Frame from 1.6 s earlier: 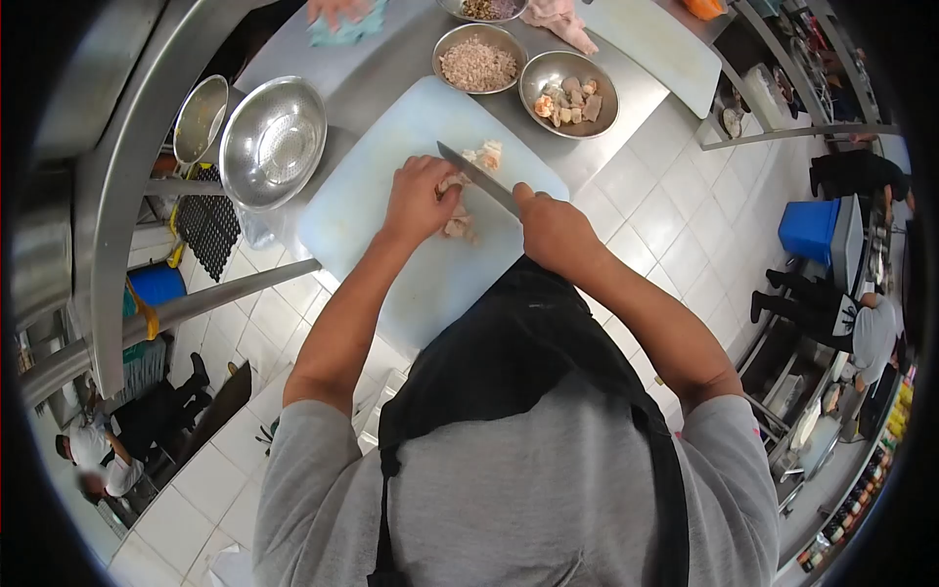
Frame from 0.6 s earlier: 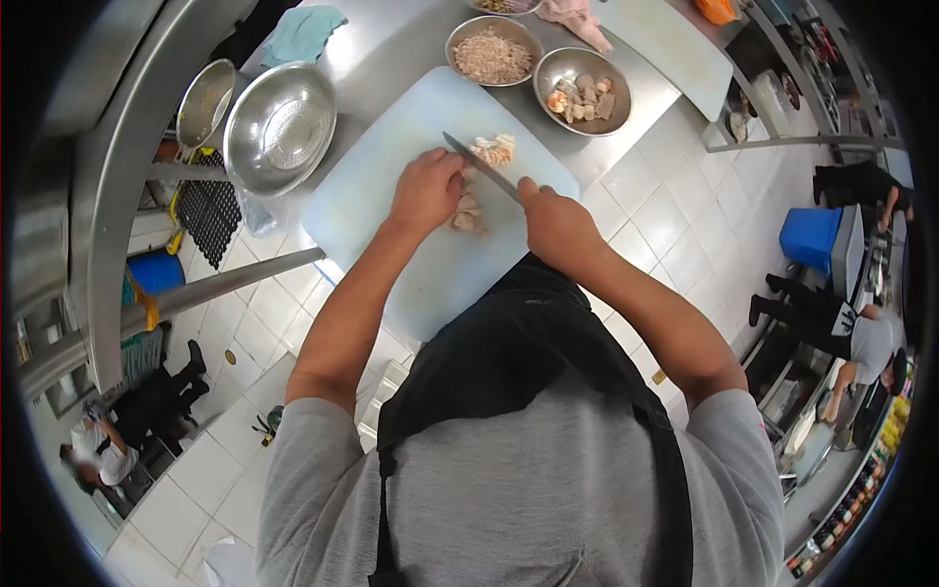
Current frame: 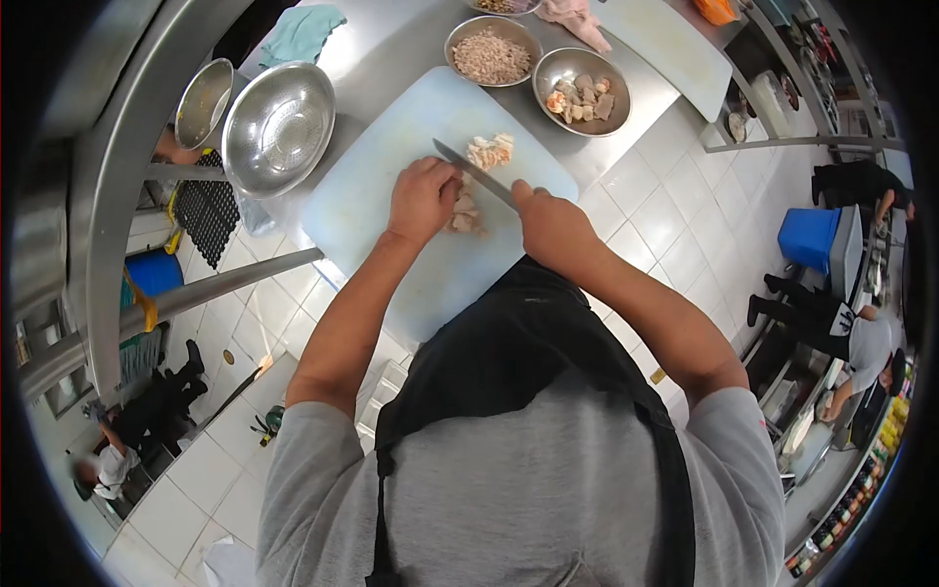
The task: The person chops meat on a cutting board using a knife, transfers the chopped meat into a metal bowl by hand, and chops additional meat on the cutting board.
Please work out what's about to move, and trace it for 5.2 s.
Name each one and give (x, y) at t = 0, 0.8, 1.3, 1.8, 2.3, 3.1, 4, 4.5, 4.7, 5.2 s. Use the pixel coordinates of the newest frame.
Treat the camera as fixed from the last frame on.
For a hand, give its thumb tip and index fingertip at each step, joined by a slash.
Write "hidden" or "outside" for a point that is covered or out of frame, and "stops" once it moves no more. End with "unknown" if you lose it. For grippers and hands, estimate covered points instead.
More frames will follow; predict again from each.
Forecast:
left hand: (455, 185)/(456, 178) (454, 176)/(456, 170) (456, 177)/(456, 175) (441, 203)/(436, 187) (456, 181)/(458, 172) (455, 182)/(448, 175) (424, 211)/(419, 202) (425, 199)/(420, 189) (435, 188)/(426, 174) (453, 178)/(451, 173)

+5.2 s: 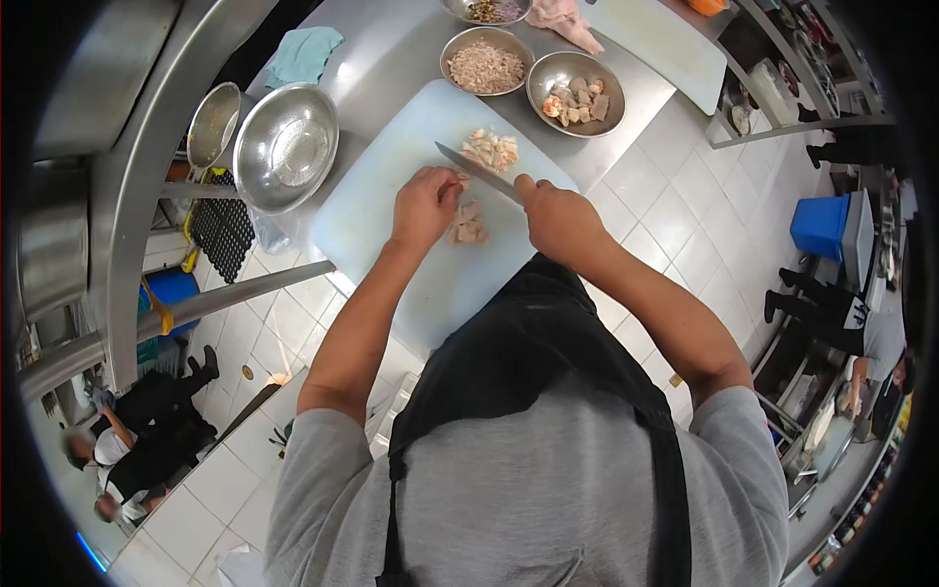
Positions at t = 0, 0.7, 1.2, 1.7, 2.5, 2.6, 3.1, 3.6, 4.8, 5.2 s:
kitchen knife: (483, 173) (477, 165) (477, 168) (474, 175) (470, 174) (471, 178) (467, 178) (473, 190) (484, 199) (461, 190)
left hand: (455, 187)/(452, 182) (455, 188)/(458, 180) (459, 187)/(463, 180) (454, 190)/(454, 177) (453, 194)/(452, 186) (452, 194)/(451, 185) (451, 198)/(454, 194) (450, 201)/(452, 197) (469, 215)/(458, 202) (465, 212)/(462, 205)
right hand: (538, 211)/(533, 197) (537, 205)/(528, 186) (537, 205)/(530, 190) (535, 204)/(528, 192) (538, 207)/(525, 189) (539, 213)/(526, 194) (532, 203)/(522, 189) (532, 215)/(525, 200) (551, 233)/(544, 220) (532, 218)/(520, 203)

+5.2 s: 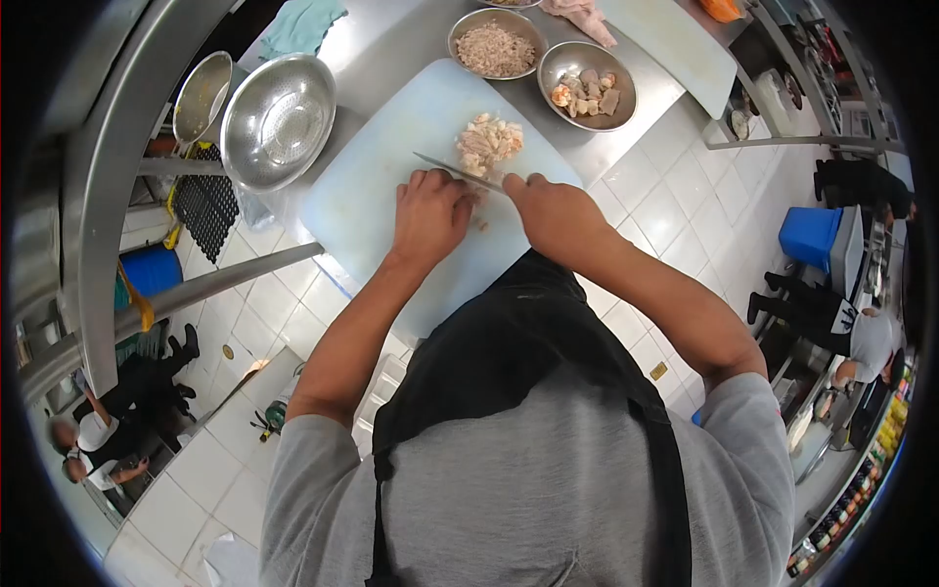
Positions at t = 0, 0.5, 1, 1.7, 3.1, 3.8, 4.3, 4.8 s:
kitchen knife: (465, 176) (479, 189) (462, 182) (469, 199) (451, 213) (458, 207) (505, 187) (493, 183)
left hand: (466, 199)/(463, 192) (455, 202)/(456, 191) (462, 215)/(460, 197) (461, 213)/(455, 209) (455, 234)/(454, 228) (432, 225)/(430, 218) (474, 210)/(479, 200) (461, 216)/(468, 202)
right hand: (537, 211)/(525, 194) (542, 226)/(533, 210) (524, 215)/(517, 202) (534, 232)/(522, 214) (518, 241)/(505, 224) (518, 245)/(512, 229) (568, 224)/(557, 205) (568, 220)/(555, 199)

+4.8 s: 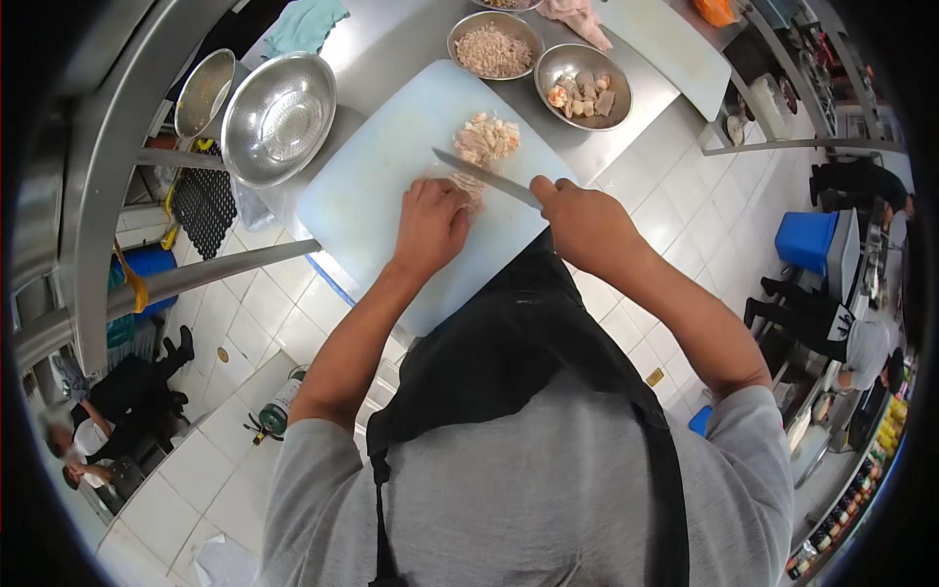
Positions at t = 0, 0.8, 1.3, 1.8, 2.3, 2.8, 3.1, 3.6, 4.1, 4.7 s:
kitchen knife: (490, 179) (508, 140) (470, 157) (515, 144) (520, 140) (512, 155) (514, 153) (507, 154) (506, 149) (491, 147)
pile of meat pieces: (478, 158) (471, 171) (466, 190) (477, 195) (487, 164) (486, 159) (489, 156) (482, 158) (483, 157) (483, 166)
left hand: (458, 214)/(465, 199) (448, 246)/(433, 188) (477, 253)/(458, 203) (495, 218)/(477, 162) (502, 167)/(484, 139) (486, 163)/(485, 149) (486, 161)/(489, 146) (489, 158)/(488, 152) (486, 156)/(486, 151) (477, 159)/(478, 153)
right hand: (564, 216)/(551, 195) (571, 191)/(561, 169) (542, 182)/(523, 167) (557, 190)/(556, 171) (566, 187)/(562, 170) (550, 212)/(551, 197) (556, 211)/(558, 196) (547, 207)/(547, 194) (553, 205)/(548, 183) (530, 198)/(531, 184)

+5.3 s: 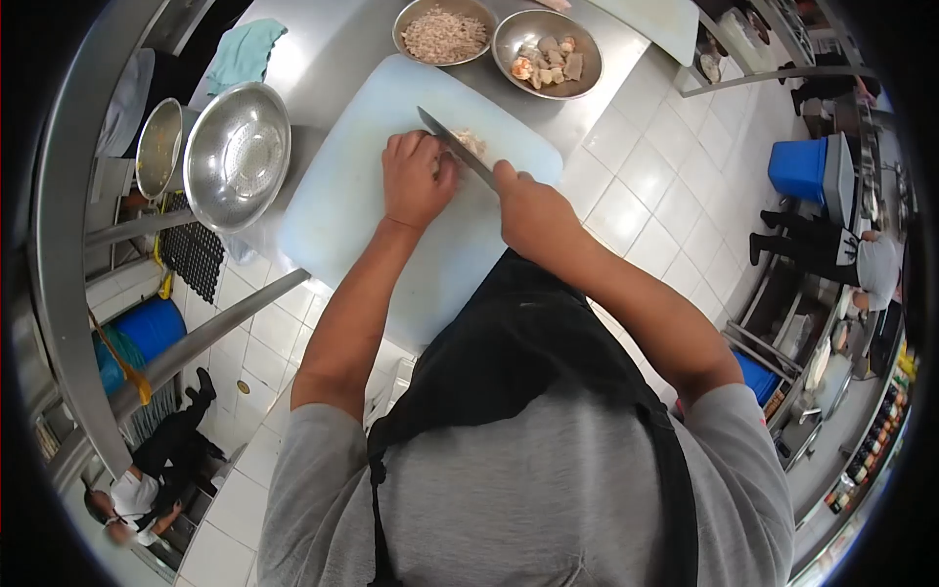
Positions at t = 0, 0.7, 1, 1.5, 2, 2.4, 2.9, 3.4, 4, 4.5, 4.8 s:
kitchen knife: (461, 151) (453, 145) (450, 153) (430, 141) (431, 148) (428, 153) (430, 159) (427, 158) (432, 168) (424, 159) (418, 163)
left hand: (443, 157)/(441, 148) (433, 162)/(431, 150) (430, 163)/(428, 150) (421, 162)/(423, 154) (430, 170)/(425, 159) (429, 174)/(424, 163) (424, 173)/(419, 163) (437, 189)/(428, 171) (439, 189)/(431, 178) (421, 188)/(415, 173) (424, 186)/(414, 173)
right hand: (510, 200)/(508, 186) (507, 193)/(504, 178) (503, 198)/(501, 183) (488, 184)/(481, 163) (483, 191)/(481, 176) (492, 197)/(483, 175) (499, 197)/(488, 180) (485, 195)/(481, 183) (498, 211)/(488, 193) (486, 199)/(481, 183) (481, 201)/(477, 187)

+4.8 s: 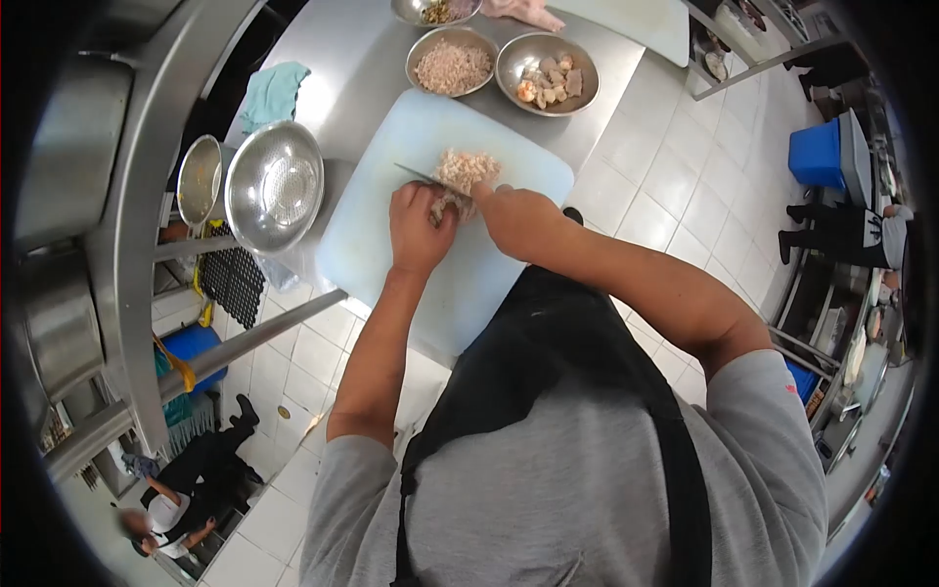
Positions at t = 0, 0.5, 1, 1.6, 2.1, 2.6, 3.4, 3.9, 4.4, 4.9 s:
kitchen knife: (439, 185) (439, 187) (441, 187) (452, 189) (437, 193) (434, 197) (442, 190) (453, 202) stops
left hand: (446, 206)/(437, 195) (443, 206)/(435, 193) (458, 211)/(454, 205) (457, 213)/(454, 211) (459, 218)/(456, 211) (445, 218)/(443, 208) (469, 216)/(445, 200) (447, 220)/(444, 207) (451, 220)/(446, 208) (459, 225)/(446, 204)
right hand: (498, 216)/(494, 203) (497, 218)/(489, 204) (503, 216)/(496, 200) (514, 219)/(504, 200) (501, 224)/(490, 206) (500, 226)/(488, 208) (509, 214)/(495, 197) (521, 232)/(511, 217) (503, 222)/(495, 209) (514, 218)/(498, 200)

